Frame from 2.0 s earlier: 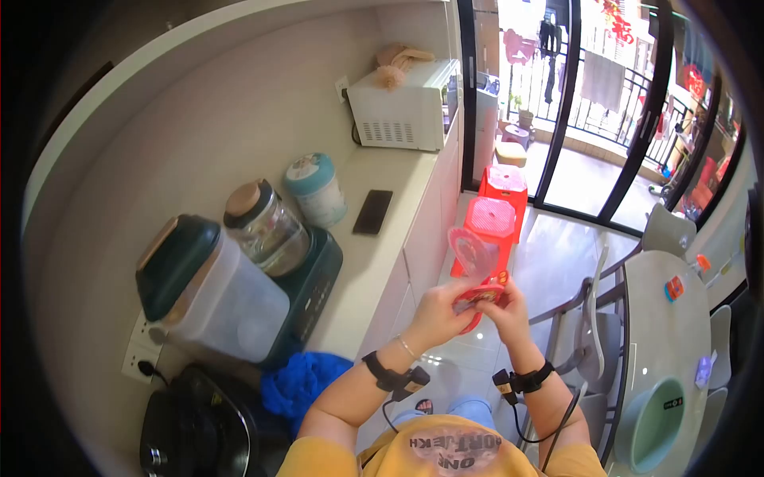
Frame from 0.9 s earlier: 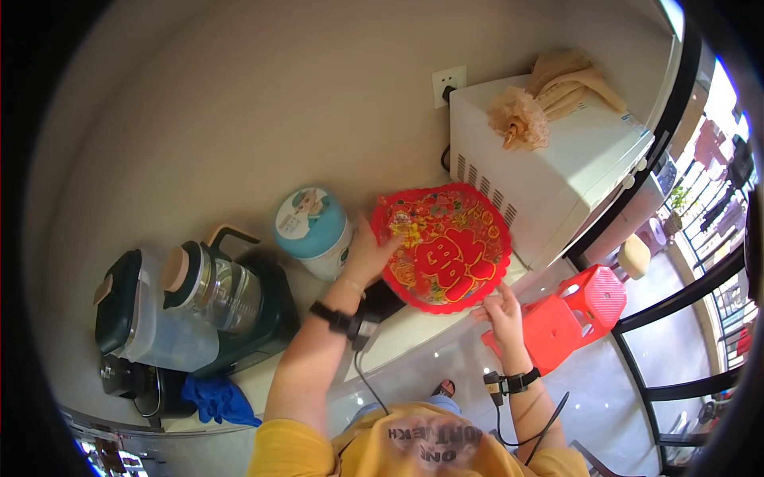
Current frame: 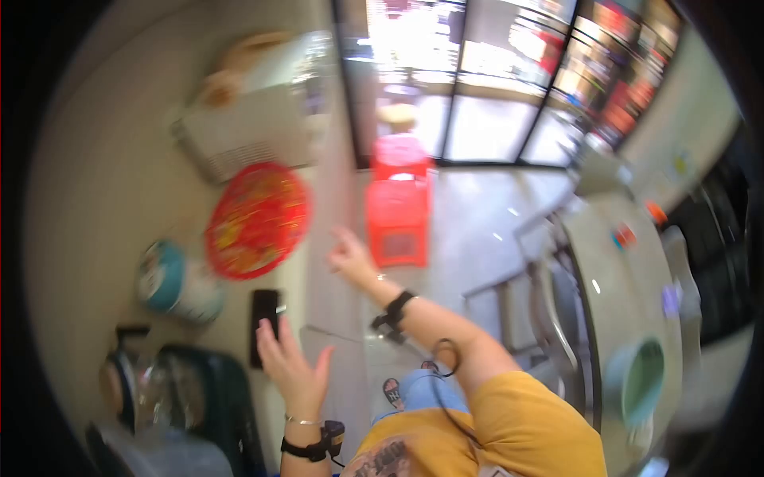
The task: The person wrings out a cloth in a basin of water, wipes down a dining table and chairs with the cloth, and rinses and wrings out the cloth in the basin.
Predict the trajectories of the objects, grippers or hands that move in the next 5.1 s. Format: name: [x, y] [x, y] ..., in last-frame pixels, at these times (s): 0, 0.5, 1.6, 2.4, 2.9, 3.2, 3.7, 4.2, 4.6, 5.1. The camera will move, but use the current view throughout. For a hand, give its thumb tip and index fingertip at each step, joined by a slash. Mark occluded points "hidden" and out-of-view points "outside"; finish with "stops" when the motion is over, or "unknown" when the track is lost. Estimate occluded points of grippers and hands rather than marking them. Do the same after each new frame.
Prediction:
cream cleaning cloth: [641, 436] [641, 436] [641, 394] [667, 386] [667, 391] [667, 392] [651, 394] [644, 391] [638, 388] [643, 373]
purple tissue pack: [671, 299] [671, 299] [671, 299] [671, 299] [671, 299] [671, 299] [671, 299] [671, 299] [671, 299] [642, 364]
left hand: [326, 351]/[282, 319] [568, 387]/[588, 361] [645, 409]/[645, 397] [674, 396]/[673, 383] [671, 387]/[668, 384] [673, 386]/[669, 383] [662, 385]/[658, 383] unknown
right hand: [331, 255]/[332, 232] [459, 417]/[454, 407] outside unknown

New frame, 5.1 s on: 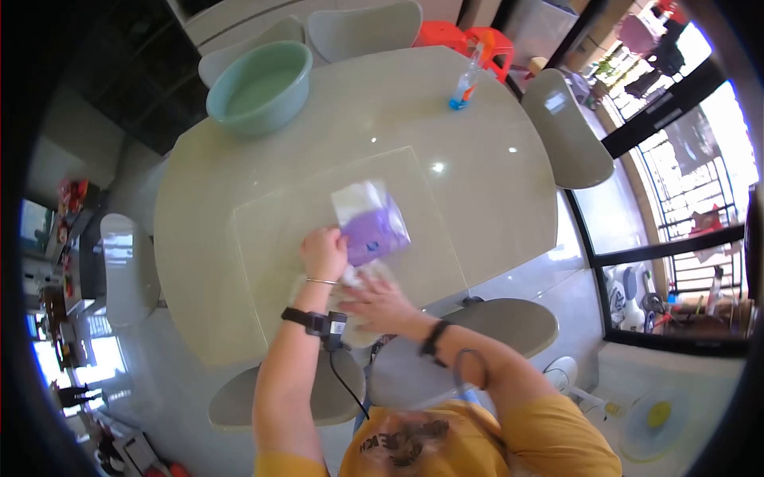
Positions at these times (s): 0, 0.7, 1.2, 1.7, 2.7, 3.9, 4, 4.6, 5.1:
cream cleaning cloth: [356, 298] [331, 227] [516, 187] [381, 192] [277, 338] [354, 324] [376, 308] [212, 184] [465, 271]
purple tissue pack: [372, 230] [269, 294] [228, 345] [280, 401] [219, 475] [168, 312] [181, 309] [221, 296] [224, 295]
left hand: [346, 237]/[335, 231] [249, 337]/[250, 328] [223, 384]/[224, 375] [288, 421]/[288, 422] outside [159, 306]/[160, 303] [169, 303]/[170, 299] [202, 298]/[203, 290] [239, 116]/[248, 121]
right hand: [362, 330]/[344, 305] [319, 269]/[300, 240] [511, 188]/[516, 171] [363, 213]/[353, 184] [284, 370]/[263, 340] [342, 317]/[368, 308] [365, 295]/[395, 294] [204, 215]/[196, 200] [462, 270]/[482, 257]

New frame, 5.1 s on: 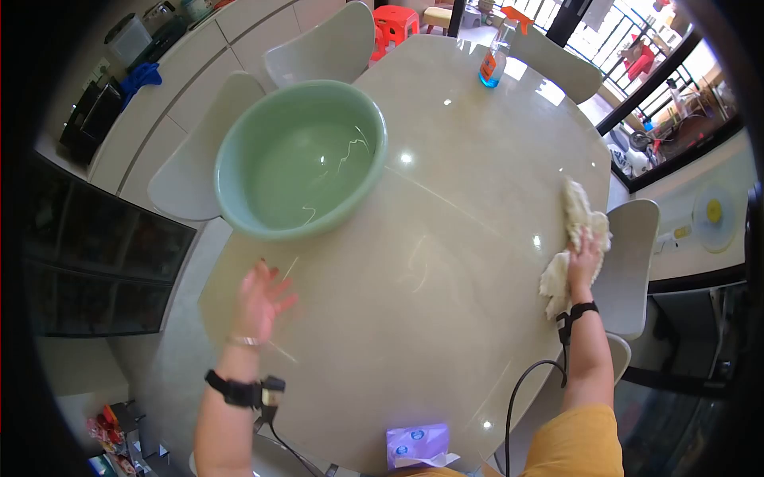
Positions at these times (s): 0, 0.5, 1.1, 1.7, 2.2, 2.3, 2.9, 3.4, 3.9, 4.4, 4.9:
cream cleaning cloth: [577, 244] [532, 160] [483, 129] [295, 233] [454, 243] [388, 287] [345, 403] outside [235, 476] [317, 447] [296, 413]
green plastic basin: [301, 160] [301, 164] [260, 310] [250, 355] [247, 358] stops
left hand: [263, 267]/[268, 261] [268, 232]/[266, 224] [235, 394]/[231, 370] [238, 426]/[234, 406] [236, 416]/[234, 398] [229, 409]/[235, 395] outside outside outside outside outside
right hand: [572, 244]/[584, 225] [503, 151]/[520, 137] [455, 130]/[475, 105] [301, 252]/[284, 233] [430, 272]/[435, 232] [395, 320]/[375, 287] [357, 409]/[334, 406] outside outside [337, 463]/[320, 457] [295, 431]/[290, 428]

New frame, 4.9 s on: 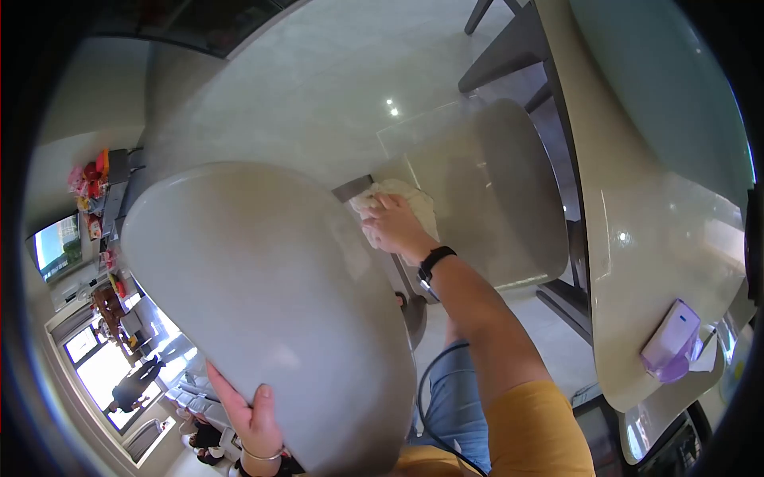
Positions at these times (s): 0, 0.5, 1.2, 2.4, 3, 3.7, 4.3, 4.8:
cream cleaning cloth: [400, 209] [497, 135] [395, 211] [490, 281] [396, 285] [385, 218] [366, 233] [375, 215]
left hand: [262, 387]/[213, 348] [245, 385]/[204, 351] [242, 383]/[206, 346] [233, 380]/[200, 349] [235, 381]/[201, 350] [244, 387]/[206, 349] [239, 384]/[206, 350] [237, 386]/[204, 353]
right hand: [376, 236]/[369, 228] [486, 146]/[485, 114] [370, 240]/[371, 234] [469, 297]/[471, 286] [400, 311]/[402, 311] [392, 260]/[384, 251] [354, 231]/[358, 235] [377, 200]/[380, 165]

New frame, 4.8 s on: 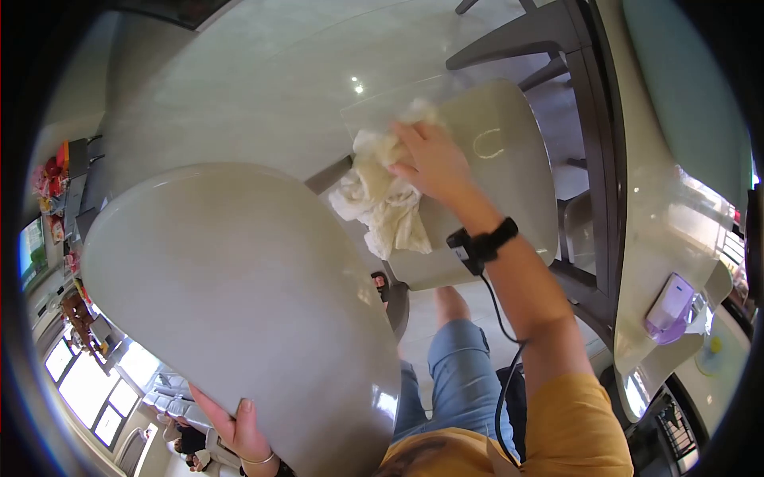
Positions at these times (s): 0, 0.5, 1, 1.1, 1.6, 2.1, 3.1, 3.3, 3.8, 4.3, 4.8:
cream cleaning cloth: [384, 185] [490, 124] [460, 225] [424, 211] [452, 260] [475, 319] [456, 397] [448, 381] [240, 437] [309, 319] [409, 316]
left hand: [242, 405]/[193, 368] [265, 411]/[208, 370] [319, 408]/[251, 364] [326, 411]/[249, 367] [351, 410]/[270, 364] [349, 420]/[304, 366] [101, 320]/[118, 31] [267, 338]/[369, 44] [268, 100]/[343, 25] [347, 203]/[399, 186] [373, 207]/[425, 200]
right hand: [386, 169]/[390, 130] [497, 138]/[510, 121] [450, 244]/[441, 229] [422, 227]/[414, 214] [438, 281]/[430, 275] [471, 352]/[473, 326] [420, 425]/[441, 402] [378, 422]/[419, 401] [251, 461]/[287, 440] [318, 324]/[320, 309] [402, 301]/[402, 298]

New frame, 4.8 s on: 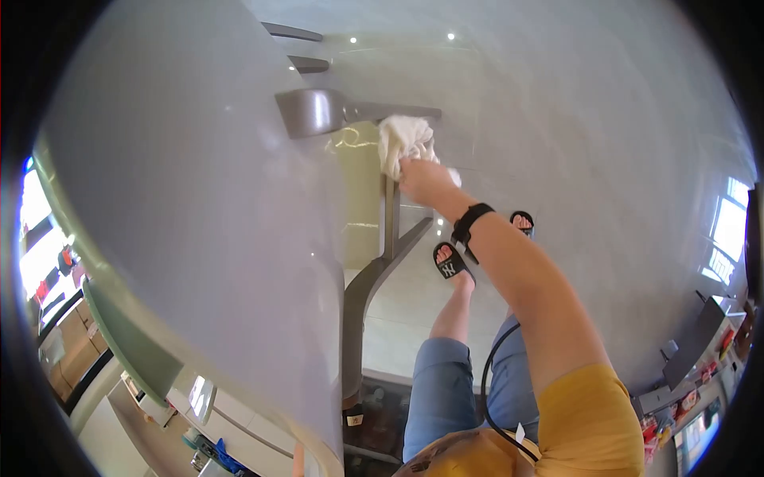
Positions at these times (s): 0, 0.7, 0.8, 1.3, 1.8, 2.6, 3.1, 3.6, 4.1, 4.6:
cream cleaning cloth: [411, 147] [370, 274] [370, 303] [397, 347] [406, 243] [413, 197] [419, 70] [436, 109] [426, 120] [435, 275]
left hand: [360, 328]/[332, 304] [349, 352]/[317, 327] [351, 350]/[318, 325] [351, 347]/[315, 319] [385, 315]/[351, 275] [370, 280]/[353, 277] [373, 304]/[350, 300] [368, 320]/[344, 315] [362, 316]/[339, 321] [395, 304]/[321, 307]
right hand: [405, 180]/[408, 173] [367, 335]/[370, 314] [372, 363]/[376, 341] [388, 429]/[364, 400] [383, 278]/[379, 261] [411, 189]/[401, 189] [388, 127]/[389, 95] [448, 120]/[448, 108] [406, 133]/[387, 124] [434, 268]/[407, 266]

